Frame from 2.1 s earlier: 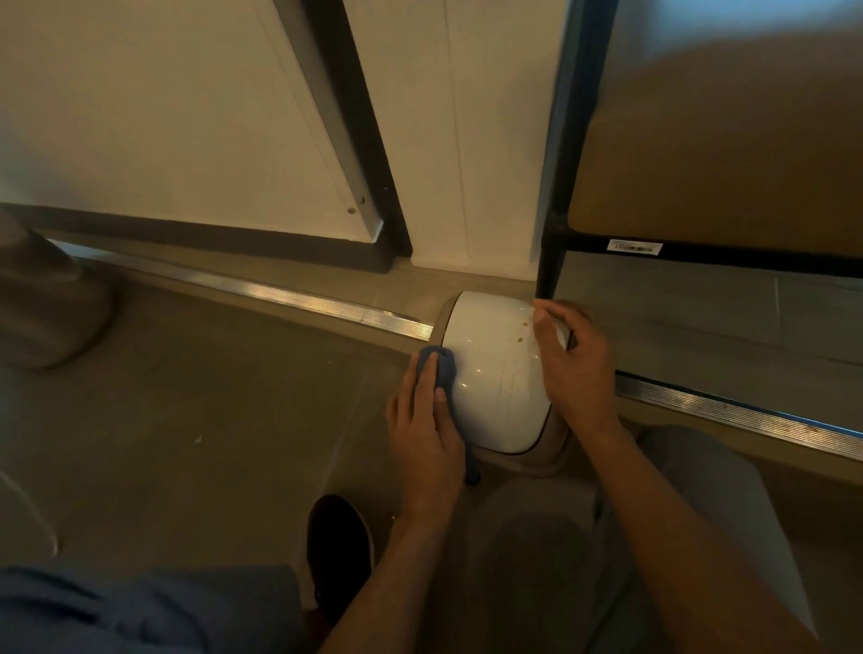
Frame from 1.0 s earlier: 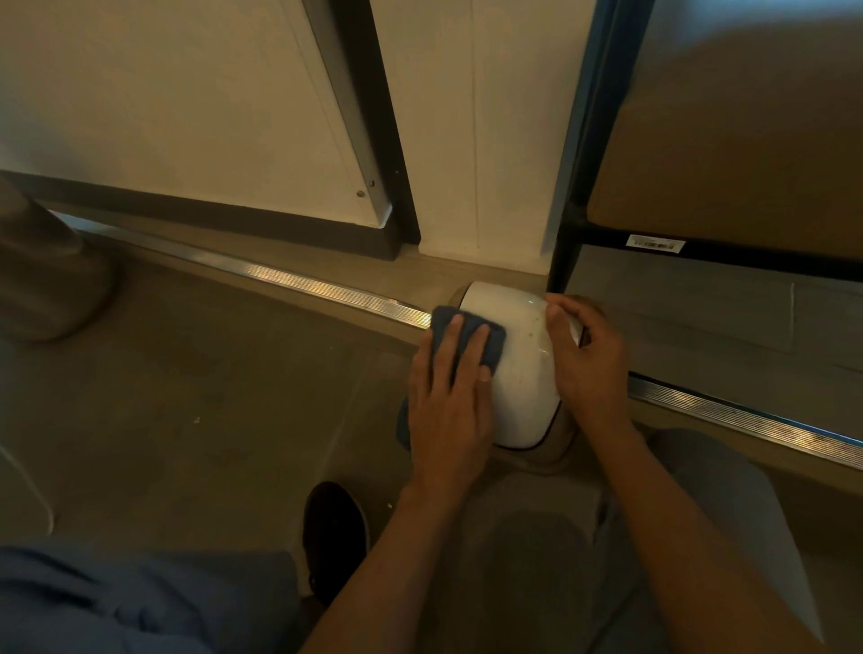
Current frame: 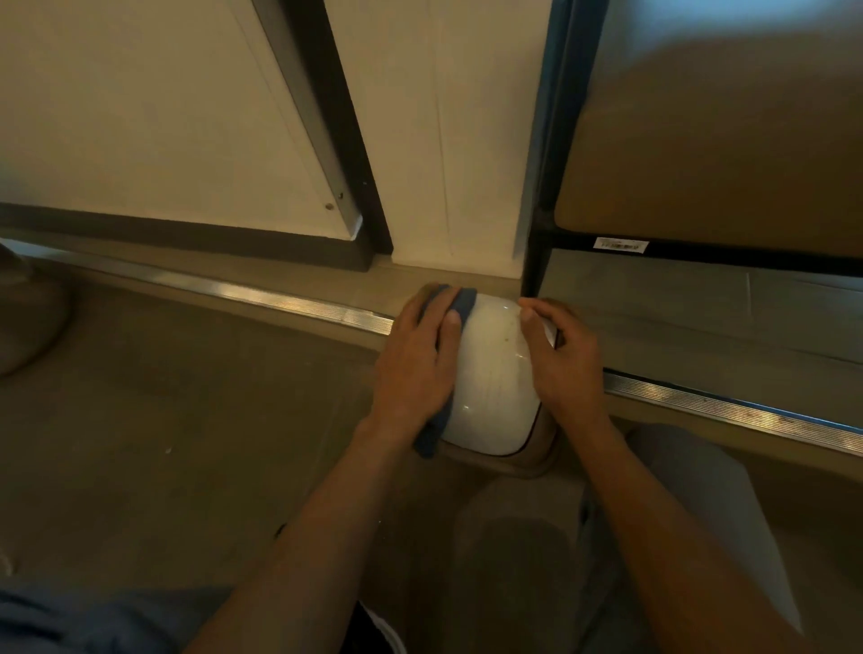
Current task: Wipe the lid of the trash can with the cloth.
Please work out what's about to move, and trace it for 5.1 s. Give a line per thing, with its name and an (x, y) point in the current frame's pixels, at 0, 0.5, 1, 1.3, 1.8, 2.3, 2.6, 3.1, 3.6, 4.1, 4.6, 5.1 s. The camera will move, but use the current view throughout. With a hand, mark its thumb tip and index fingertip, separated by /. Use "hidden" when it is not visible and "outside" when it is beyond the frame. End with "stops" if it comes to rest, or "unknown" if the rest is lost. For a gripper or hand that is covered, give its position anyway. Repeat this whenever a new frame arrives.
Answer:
blue cloth: (445, 361) (470, 320) (473, 325) (461, 356) (449, 348) (452, 326) (445, 351) (438, 402) (419, 427) (428, 364) (437, 357) (462, 358)
left hand: (451, 314)/(452, 288) (475, 323)/(484, 297) (488, 331)/(494, 305) (504, 282)/(506, 287) (490, 285)/(496, 287) (476, 285)/(483, 286) (451, 275)/(459, 291) (421, 355)/(411, 337) (415, 422)/(399, 389) (432, 285)/(444, 287) (466, 379)/(462, 340) (484, 390)/(493, 356)

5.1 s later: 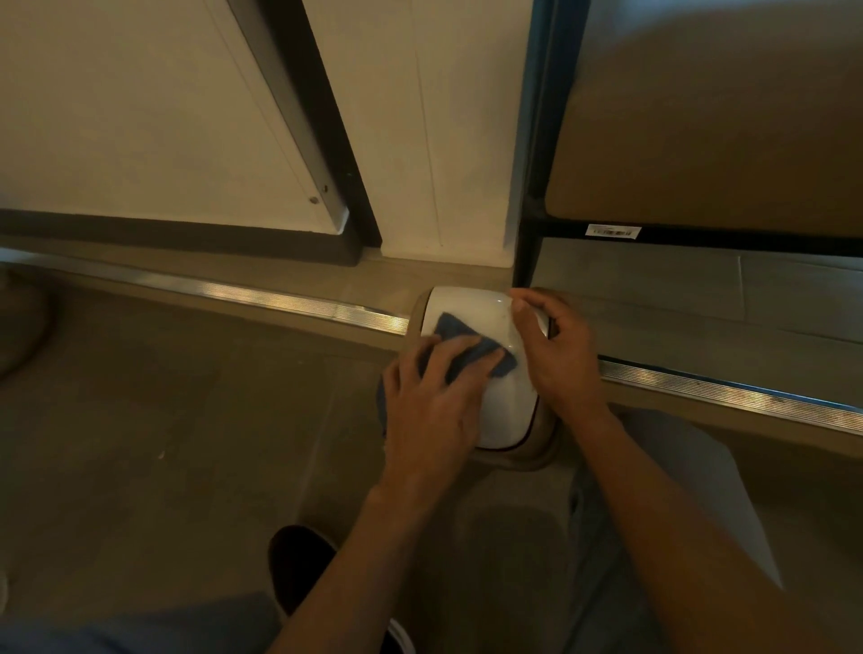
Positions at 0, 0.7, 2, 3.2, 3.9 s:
blue cloth: (456, 353) (456, 337) (454, 418) (436, 401) (432, 360)
left hand: (479, 385)/(487, 350) (477, 332)/(474, 303) (454, 424)/(471, 396) (433, 375)/(434, 348) (424, 273)/(439, 278)

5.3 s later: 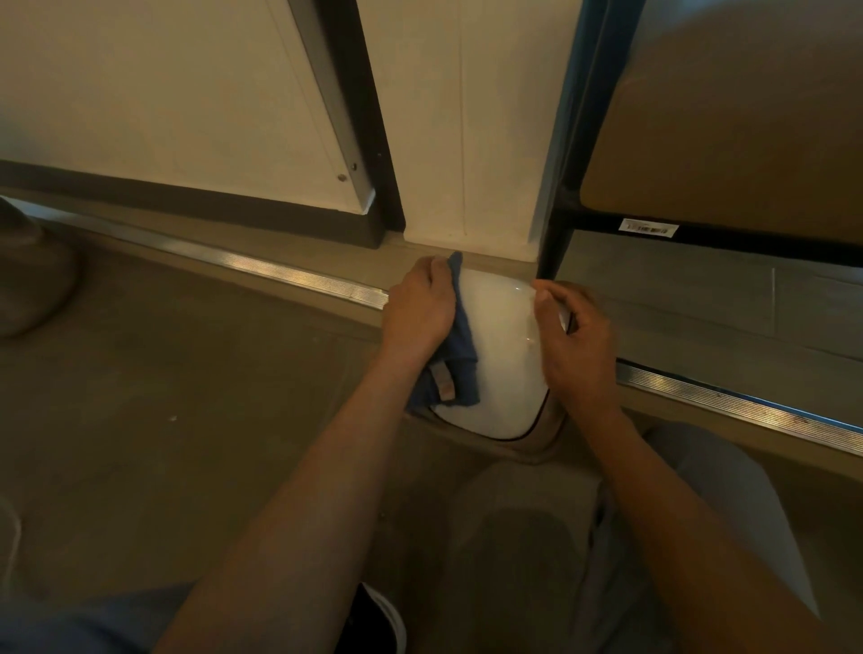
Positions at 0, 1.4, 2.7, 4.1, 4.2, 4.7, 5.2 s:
blue cloth: (452, 344) (444, 383) (485, 352) (488, 319) (489, 327) (477, 320) (491, 333)
left hand: (436, 258)/(448, 275) (413, 317)/(422, 311) (499, 270)/(500, 282) (484, 252)/(498, 263) (475, 248)/(492, 260) (462, 254)/(489, 254) (461, 271)/(483, 264)
right hand: (544, 295)/(541, 283) (539, 296)/(534, 282) (559, 292)/(547, 278) (551, 279)/(554, 275) (528, 268)/(534, 268) (507, 274)/(530, 270) (550, 286)/(556, 283)

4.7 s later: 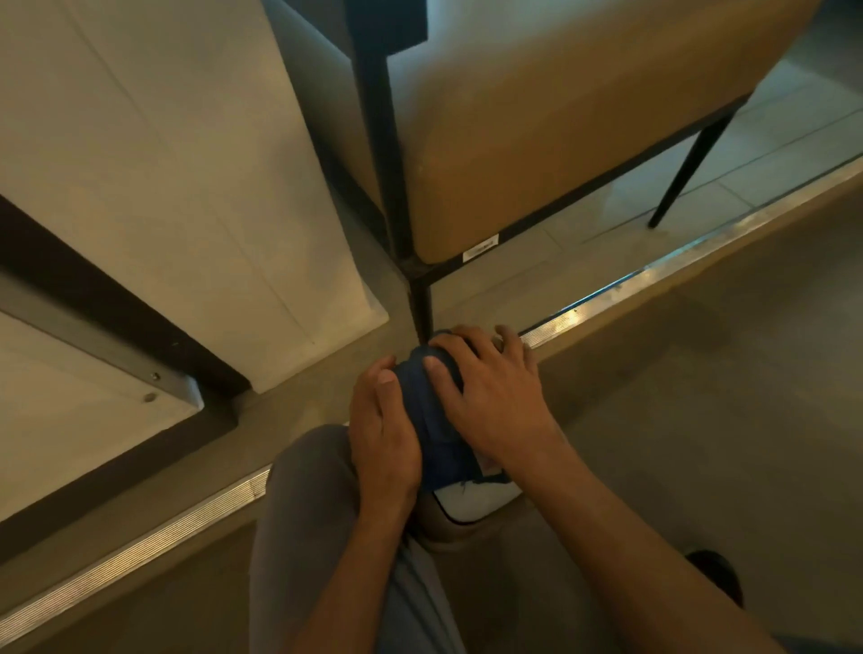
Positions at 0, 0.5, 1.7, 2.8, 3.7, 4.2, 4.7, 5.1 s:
blue cloth: (438, 415) (454, 414) (464, 402) (464, 414) (483, 386) (507, 426) (508, 426) (491, 406)
left hand: (382, 376)/(392, 354) (383, 388)/(397, 366) (405, 379)/(408, 363) (401, 381)/(406, 365) (407, 378)/(410, 364) (410, 377)/(411, 364) (448, 356)/(435, 353) (449, 356)/(445, 339)
right hand: (433, 361)/(436, 340) (467, 342)/(461, 334) (442, 336)/(451, 345) (432, 344)/(432, 349) (486, 325)/(476, 326) (537, 393)/(541, 366) (539, 391)/(541, 364) (511, 354)/(517, 332)

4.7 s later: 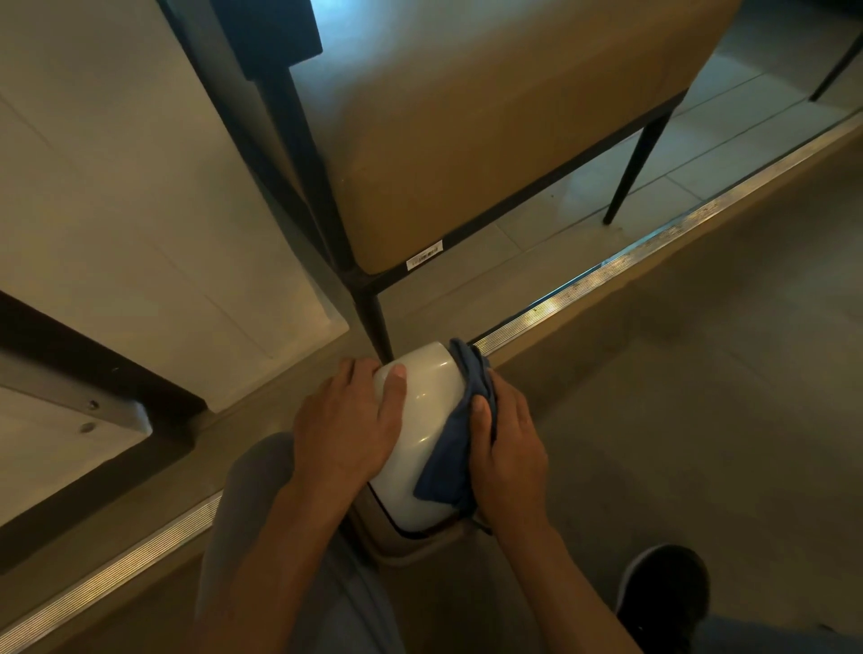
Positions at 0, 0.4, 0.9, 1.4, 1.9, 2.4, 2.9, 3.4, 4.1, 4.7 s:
blue cloth: (456, 434) (439, 416) (451, 416) (441, 410) (460, 428) (461, 429) (432, 394) (460, 420) (447, 416) (442, 409)
left hand: (391, 368)/(382, 364) (392, 368)/(392, 349) stops
right hand: (483, 398)/(489, 369) (455, 362)/(463, 338) (475, 365)/(469, 353) (452, 352)/(461, 333) (485, 389)/(484, 371) (481, 391)/(487, 365) (430, 323)/(442, 339) (484, 374)/(480, 373) (455, 363)/(460, 333) (434, 353)/(436, 327)

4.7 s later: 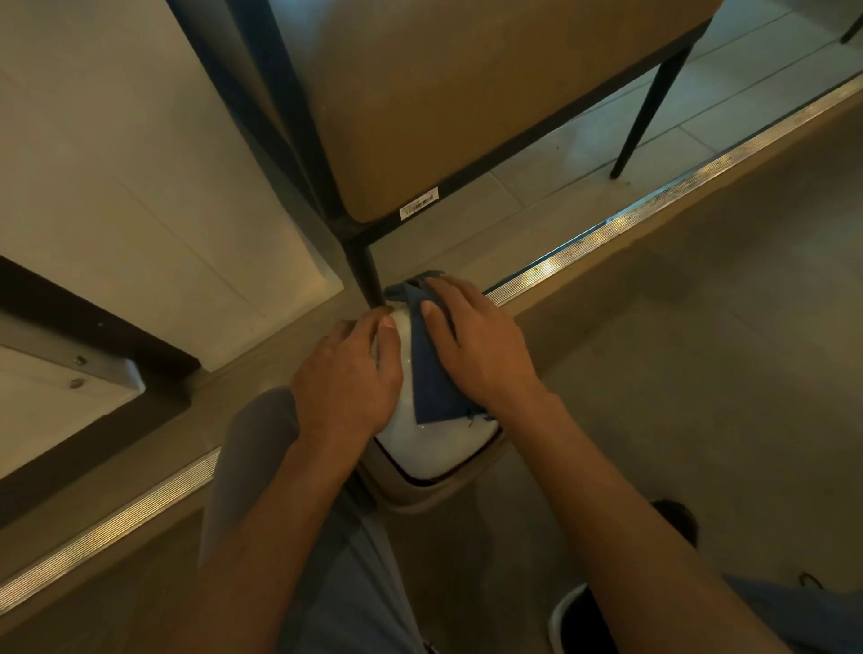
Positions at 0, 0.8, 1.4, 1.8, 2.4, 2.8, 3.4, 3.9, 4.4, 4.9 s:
blue cloth: (437, 364) (443, 359) (447, 361) (458, 386) (462, 372) (449, 353) (499, 405) (491, 442) (495, 442) (504, 409)
right hand: (428, 306)/(430, 280) (455, 299)/(453, 294) (460, 295)/(453, 298) (481, 335)/(470, 334) (476, 317)/(465, 309) (444, 282)/(434, 283) (525, 355)/(506, 356) (534, 407)/(522, 408) (537, 404)/(523, 404) (525, 371)/(524, 365)

